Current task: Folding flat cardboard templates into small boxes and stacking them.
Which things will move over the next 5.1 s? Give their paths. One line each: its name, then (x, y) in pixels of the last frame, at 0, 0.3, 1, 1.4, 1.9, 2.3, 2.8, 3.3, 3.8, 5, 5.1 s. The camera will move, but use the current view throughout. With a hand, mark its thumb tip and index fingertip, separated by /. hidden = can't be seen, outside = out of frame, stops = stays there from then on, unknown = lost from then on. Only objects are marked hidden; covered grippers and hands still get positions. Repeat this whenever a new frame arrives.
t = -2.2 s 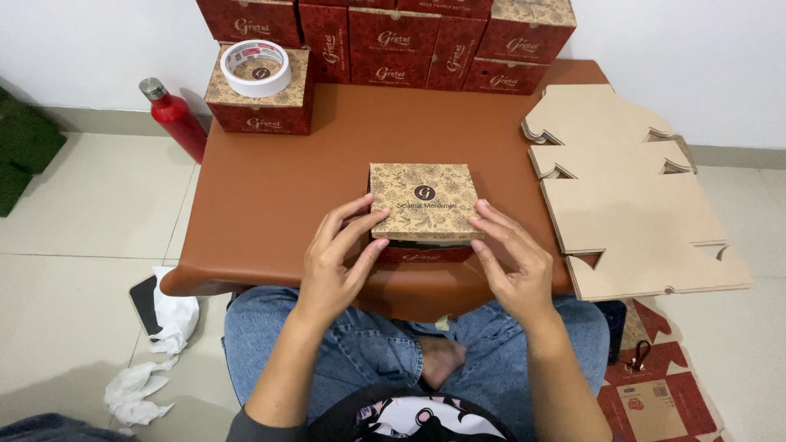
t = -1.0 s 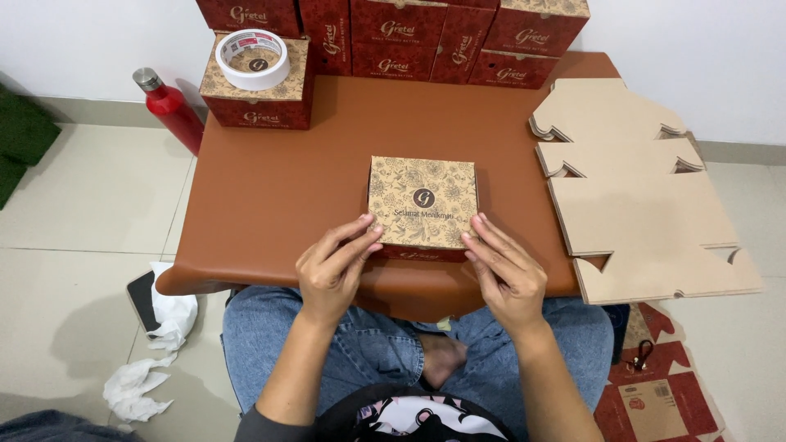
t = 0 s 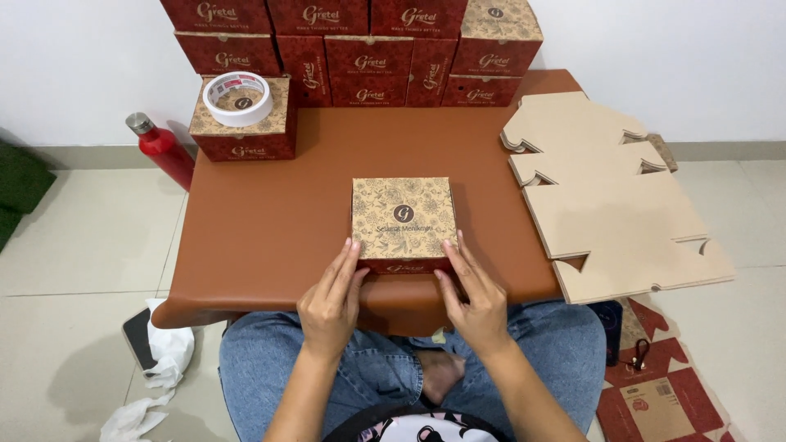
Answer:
red box with tan floral lid: (403, 223) (447, 189) (509, 6) outside (498, 39) (498, 39) (498, 39) (498, 39) (498, 39) hidden hidden
red and tan cardboard box template: (608, 199) (608, 199) (608, 199) (608, 199) (608, 199) (608, 199) (608, 199) (599, 206) (597, 200) (397, 220) (396, 219)
left hand: (361, 268)/(357, 246) (403, 231)/(400, 201) (468, 31)/outside (458, 10)/outside (412, 234)/(402, 203) (412, 239)/(396, 209) (410, 237)/(391, 205) (586, 306)/(585, 264) (596, 282)/(595, 257) (346, 274)/(345, 266) (345, 275)/(343, 265)
right hand: (442, 271)/(445, 244) (484, 231)/(499, 195) (543, 47)/outside (532, 35)/outside (448, 250)/(449, 212) (421, 250)/(429, 216) (420, 247)/(430, 212) (687, 282)/(668, 245) (701, 295)/(676, 254) (457, 271)/(454, 244) (455, 271)/(445, 250)

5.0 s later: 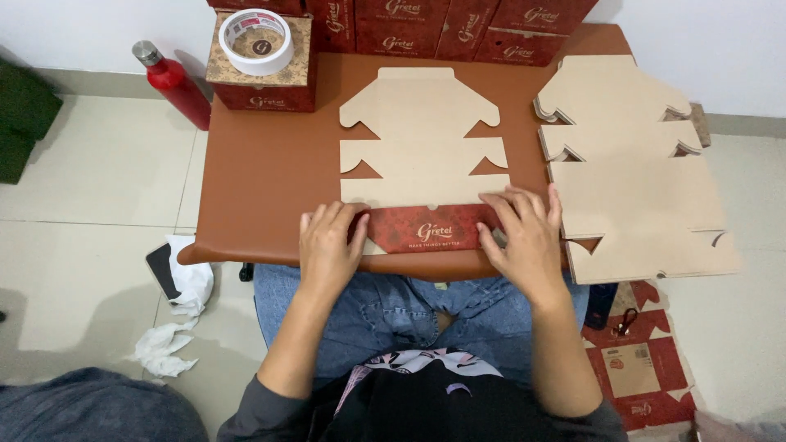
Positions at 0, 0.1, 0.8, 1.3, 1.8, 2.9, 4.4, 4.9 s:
red and tan cardboard box template: (422, 166) (421, 165) (428, 168) (423, 204) (426, 195) (444, 179) (424, 218) (428, 193)
left hand: (366, 218)/(366, 210) (365, 218)/(363, 209) (361, 223)/(372, 210) (340, 281)/(365, 264) (357, 203)/(334, 217) (363, 207)/(345, 155) (362, 245)/(378, 235) (378, 176)/(350, 162)
right hand: (480, 225)/(481, 197) (478, 225)/(470, 202) (348, 288)/(359, 235) (495, 293)/(470, 245) (486, 219)/(520, 177) (445, 211)/(466, 155) (509, 259)/(495, 236) (486, 202)/(508, 176)

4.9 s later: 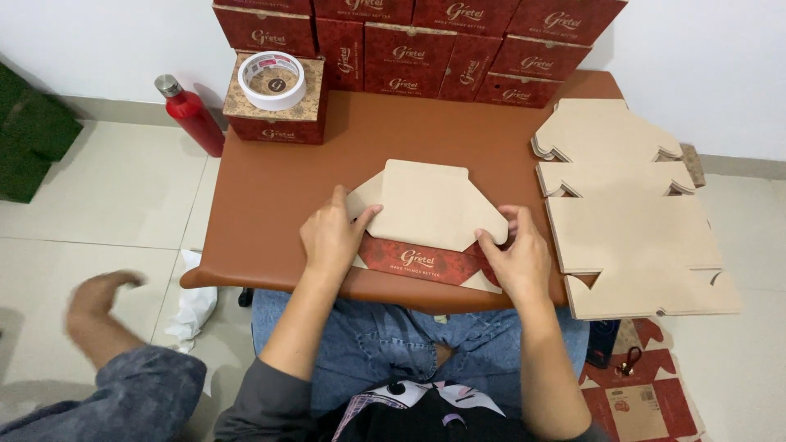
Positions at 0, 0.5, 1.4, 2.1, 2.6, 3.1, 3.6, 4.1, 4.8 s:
red and tan cardboard box template: (425, 227) (427, 232) (452, 227) (437, 229) (440, 225) (438, 223) stops
left hand: (376, 211)/(349, 198) (373, 224)/(383, 202) (425, 220)/(423, 173) (410, 208)/(412, 179) (413, 206)/(412, 176) (419, 211)/(417, 181) (430, 228)/(419, 181) (430, 229)/(418, 182) (392, 232)/(379, 207)
right hand: (480, 237)/(501, 213) (418, 279)/(431, 238) (470, 217)/(484, 161) (424, 207)/(417, 180) (487, 222)/(511, 192) (487, 225)/(511, 202) (448, 240)/(450, 212) (447, 211)/(455, 184) (444, 263)/(454, 227)

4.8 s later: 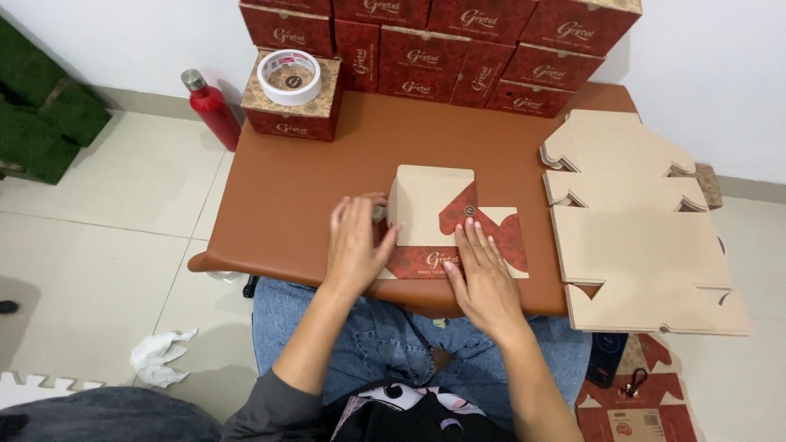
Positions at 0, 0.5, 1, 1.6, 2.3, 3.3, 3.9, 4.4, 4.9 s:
red and tan cardboard box template: (437, 227) (437, 226) (438, 228) (358, 229) (373, 231) (392, 234) (391, 217) stops
left hand: (397, 231)/(385, 205) (417, 233)/(412, 197) (409, 215)/(414, 159) (337, 227)/(309, 180) (306, 235)/(256, 190) (326, 230)/(323, 212) (362, 316)/(353, 239) (370, 303)/(358, 232) (377, 301)/(362, 238)
right hand: (446, 264)/(458, 230) (443, 267)/(457, 231) (445, 267)/(455, 228) (413, 296)/(414, 258) (428, 285)/(415, 255) (498, 311)/(486, 280) (493, 256)/(507, 256) (484, 268)/(465, 258) (449, 310)/(448, 258)

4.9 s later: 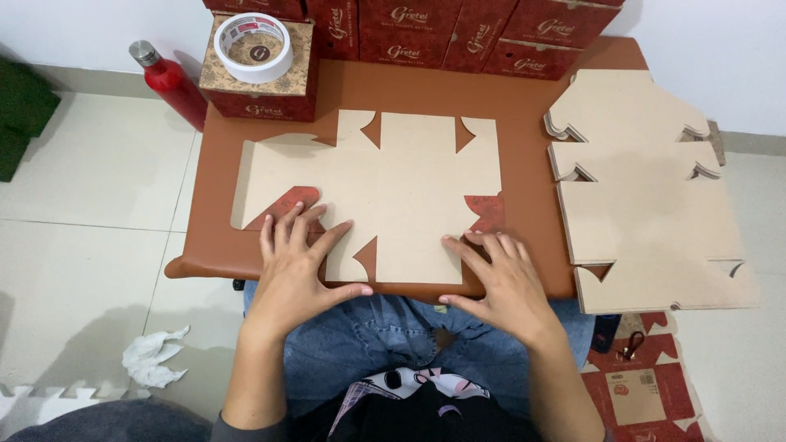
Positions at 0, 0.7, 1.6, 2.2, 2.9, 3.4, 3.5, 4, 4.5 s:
red and tan cardboard box template: (382, 196) (386, 197) (383, 200) (384, 200) (400, 208) (440, 216) (447, 211) (437, 186) (438, 180)
left hand: (371, 295)/(350, 227) (383, 267)/(396, 220) (340, 257)/(348, 229) (343, 239)/(341, 211) (362, 260)/(358, 234) (389, 236)/(387, 210) (391, 221)/(390, 193) (396, 249)/(370, 205) (453, 276)/(428, 220)
right hand: (448, 298)/(446, 243) (455, 240)/(479, 208) (394, 284)/(386, 240) (354, 275)/(339, 245) (517, 283)/(545, 255) (500, 334)/(518, 333) (488, 327)/(522, 304) (447, 313)/(461, 277) (514, 277)/(541, 259)

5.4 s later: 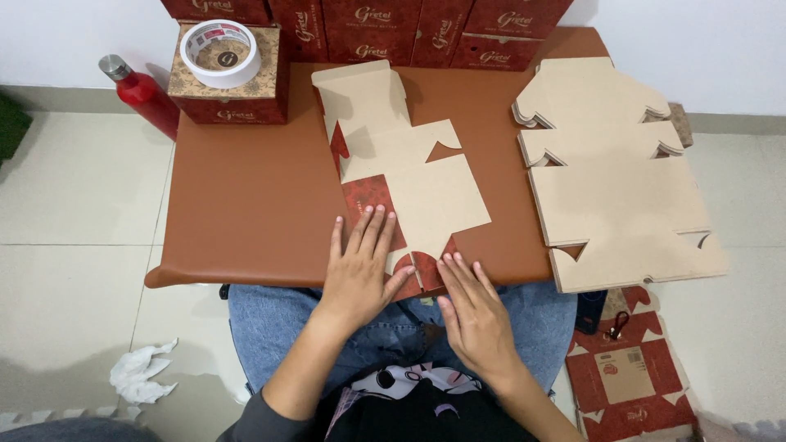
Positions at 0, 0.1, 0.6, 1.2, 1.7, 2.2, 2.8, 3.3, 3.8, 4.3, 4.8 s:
red and tan cardboard box template: (397, 176) (395, 174) (391, 177) (390, 175) (389, 176) (379, 178) (382, 177) (379, 180) (379, 183) (369, 197) (359, 221)
left hand: (414, 267)/(389, 214) (413, 269)/(391, 217) (430, 280)/(390, 216) (425, 279)/(388, 218) (425, 281)/(389, 218) (423, 283)/(410, 219) (424, 283)/(406, 219) (425, 283)/(408, 219) (425, 282)/(408, 219) (438, 267)/(407, 216) (411, 279)/(416, 246)
right hand: (441, 298)/(441, 264) (444, 279)/(438, 249) (441, 252)/(486, 215) (442, 255)/(480, 204) (473, 216)/(490, 184) (426, 240)/(411, 225) (432, 154)/(462, 140) (402, 178)/(399, 161) (386, 174)/(383, 145) (453, 318)/(453, 276) (498, 235)/(482, 221)

